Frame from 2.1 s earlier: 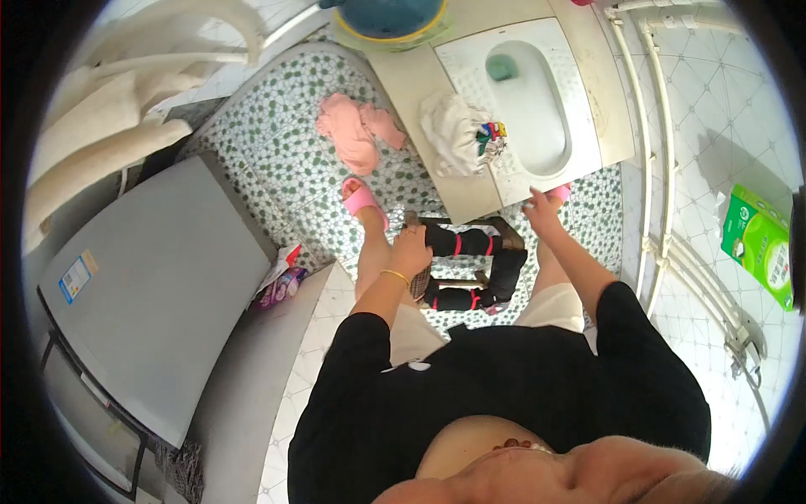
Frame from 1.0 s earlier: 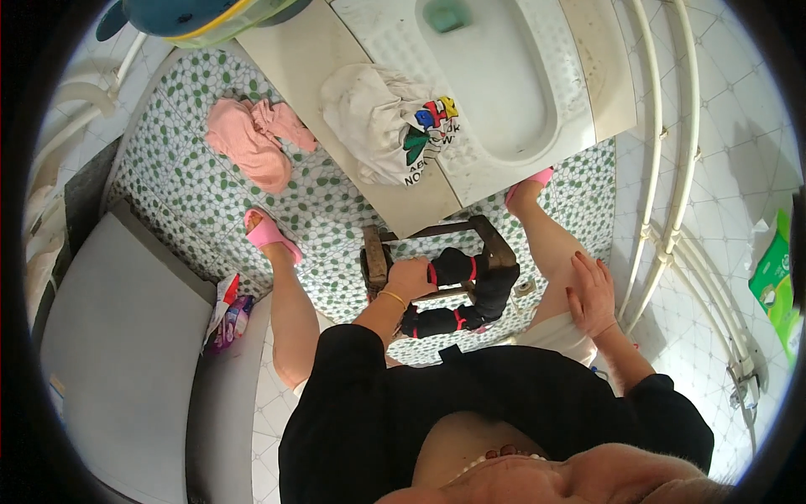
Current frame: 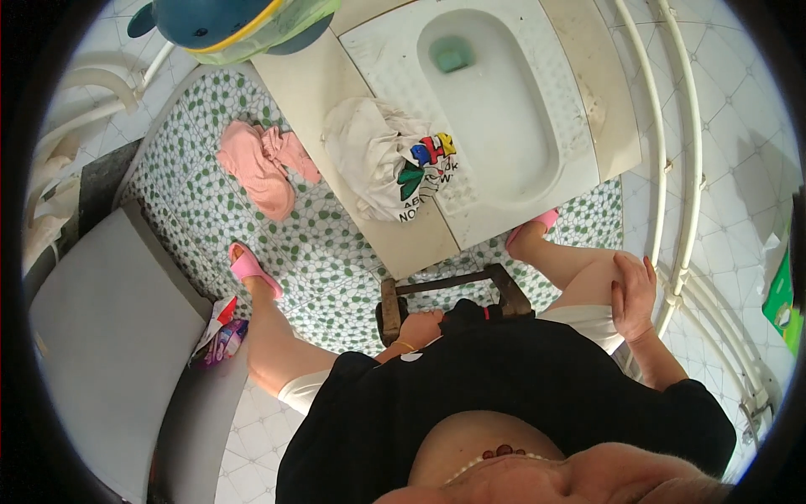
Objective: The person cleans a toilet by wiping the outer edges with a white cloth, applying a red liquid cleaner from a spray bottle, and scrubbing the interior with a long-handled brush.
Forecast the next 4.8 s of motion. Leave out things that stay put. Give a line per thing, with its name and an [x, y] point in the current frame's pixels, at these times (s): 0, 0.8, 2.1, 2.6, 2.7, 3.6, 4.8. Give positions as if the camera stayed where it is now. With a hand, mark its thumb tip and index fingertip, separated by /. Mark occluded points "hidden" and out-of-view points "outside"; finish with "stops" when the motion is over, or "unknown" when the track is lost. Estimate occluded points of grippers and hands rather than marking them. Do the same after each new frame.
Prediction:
small wooden stool with black wrapping: [456, 309] [451, 317] [463, 343] hidden hidden hidden hidden
white printed cloth: [388, 157] [388, 157] [396, 145] [410, 195] [424, 229] [520, 257] [522, 291]
left hand: [437, 324]/[434, 321] [430, 297]/[427, 293] [414, 189]/[396, 161] [398, 175]/[395, 168] [413, 206]/[414, 199] [277, 237]/[283, 220] [430, 299]/[410, 283]
right hand: [620, 287]/[621, 257] [605, 315]/[611, 298] [554, 252]/[553, 231] [524, 217]/[524, 188] [507, 214]/[514, 169] [582, 380]/[602, 327] [580, 373]/[553, 358]

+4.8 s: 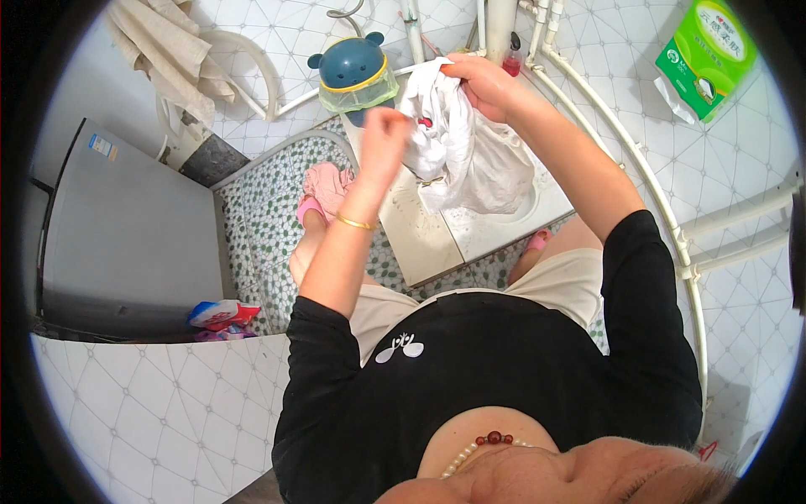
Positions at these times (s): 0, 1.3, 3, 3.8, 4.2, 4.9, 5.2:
white printed cloth: [460, 141] [421, 167] [419, 110] [411, 125] [400, 117] [413, 168] [414, 188]
left hand: [406, 124]/[399, 122] [400, 76]/[405, 77] [327, 56]/[351, 67] [303, 63]/[301, 58] [285, 65]/[286, 69] [349, 141]/[346, 133] [399, 244]/[396, 238]
right hand: [441, 69]/[431, 71] [430, 105]/[436, 78] [494, 16]/[472, 36] [491, 37]/[511, 42] [496, 44]/[506, 54] [463, 98]/[467, 95] [470, 241]/[469, 228]

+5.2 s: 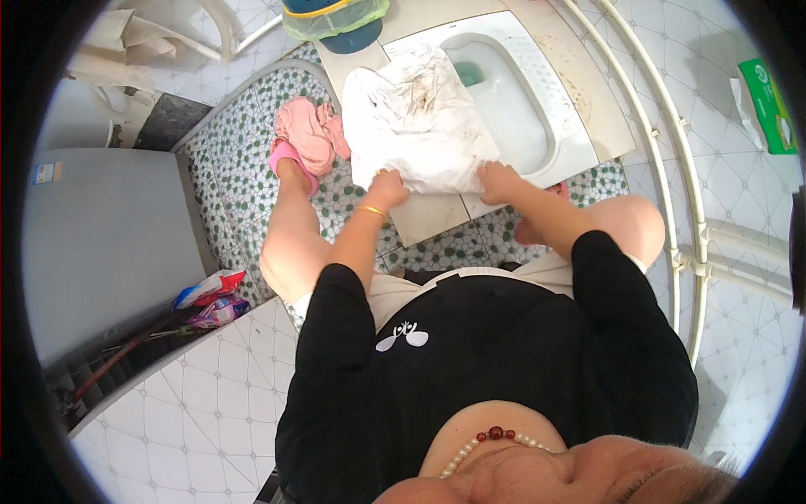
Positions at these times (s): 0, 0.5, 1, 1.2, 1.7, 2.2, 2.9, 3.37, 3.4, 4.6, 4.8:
white printed cloth: [418, 123] [415, 111] [422, 91] [402, 99] [400, 108] [403, 109] [430, 160] [430, 160] [430, 161] [435, 169] [434, 157]
left hand: [399, 190]/[395, 181] [386, 176]/[385, 171] [337, 108]/[341, 108] [315, 98]/[320, 95] [304, 86]/[307, 88] [296, 92]/[298, 92] [366, 199]/[365, 197] [378, 206]/[373, 204] [378, 205]/[372, 202] [392, 132]/[388, 136] [366, 110]/[369, 106]
right hand: [483, 190]/[482, 173] [487, 125]/[482, 121] [495, 72]/[486, 71] [481, 86]/[475, 76] [482, 54]/[479, 57] [487, 56]/[486, 64] [506, 179]/[502, 181] [506, 184]/[501, 179] [506, 183]/[501, 178] [452, 110]/[457, 96] [467, 100]/[470, 95]

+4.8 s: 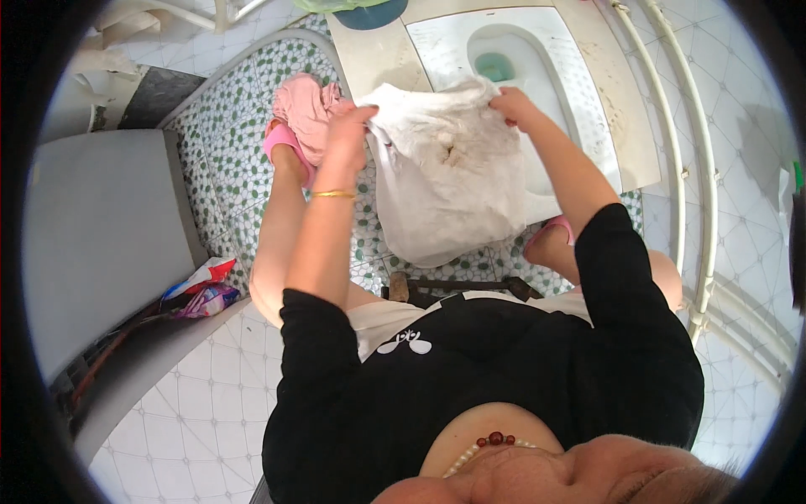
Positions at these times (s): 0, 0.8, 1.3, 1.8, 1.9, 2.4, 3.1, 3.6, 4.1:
white printed cloth: [447, 170] [405, 133] [391, 65] [440, 210] [444, 203] [429, 150] [442, 143] [468, 135] [451, 150]

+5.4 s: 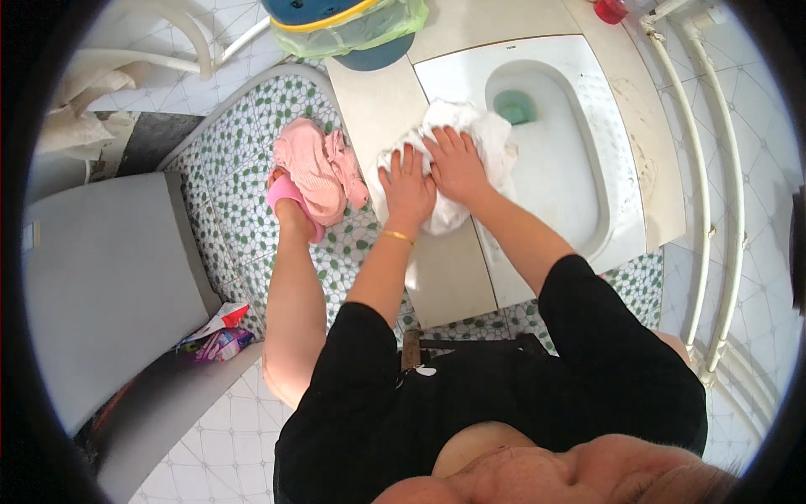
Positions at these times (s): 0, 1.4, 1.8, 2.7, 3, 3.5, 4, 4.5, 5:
white printed cloth: [447, 164] [414, 122] [402, 120] [378, 49] [363, 41] [389, 92] [442, 221] [452, 227] [451, 224]
blue bear-shaped trash bin with green liner: [346, 25] [345, 7] [433, 1] outside outside outside outside outside [390, 14]
left hand: [428, 178]/[418, 154] [334, 53]/[325, 42] [422, 33]/[409, 20] [363, 62]/[350, 44] [352, 41]/[340, 26] [385, 114]/[368, 93] [438, 249]/[423, 224] [443, 251]/[425, 226] [446, 252]/[427, 225]
right hand: [436, 166]/[428, 141] [391, 115]/[377, 98] [384, 116]/[374, 102] [364, 46]/[360, 31] [355, 29]/[353, 15] [384, 93]/[377, 76] [448, 219]/[441, 198] outside outside

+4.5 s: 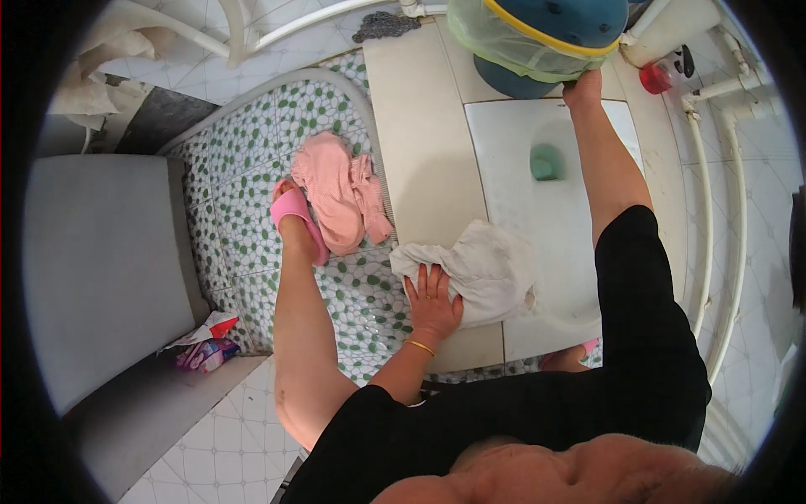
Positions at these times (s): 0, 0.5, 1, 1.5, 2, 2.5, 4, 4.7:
white printed cloth: [469, 275] [467, 272] [467, 274] [471, 262] [495, 129] [496, 146] [445, 195] [487, 333]
blue bear-shaped trash bin with green liner: [535, 40] [463, 46] [414, 56] [407, 62] stops
left hand: [457, 298]/[443, 272] [459, 300]/[446, 272] [461, 300]/[447, 273] [457, 281]/[444, 253] [497, 137]/[483, 108] [492, 167]/[487, 140] [425, 205]/[418, 173] [467, 367]/[477, 339]
right hand: [590, 48]/[578, 44] [535, 29]/[517, 24] [505, 46]/[486, 42] [462, 275]/[455, 254] [500, 121]/[493, 105] [502, 150]/[499, 130] [438, 185]/[434, 159] [497, 350]/[490, 333]

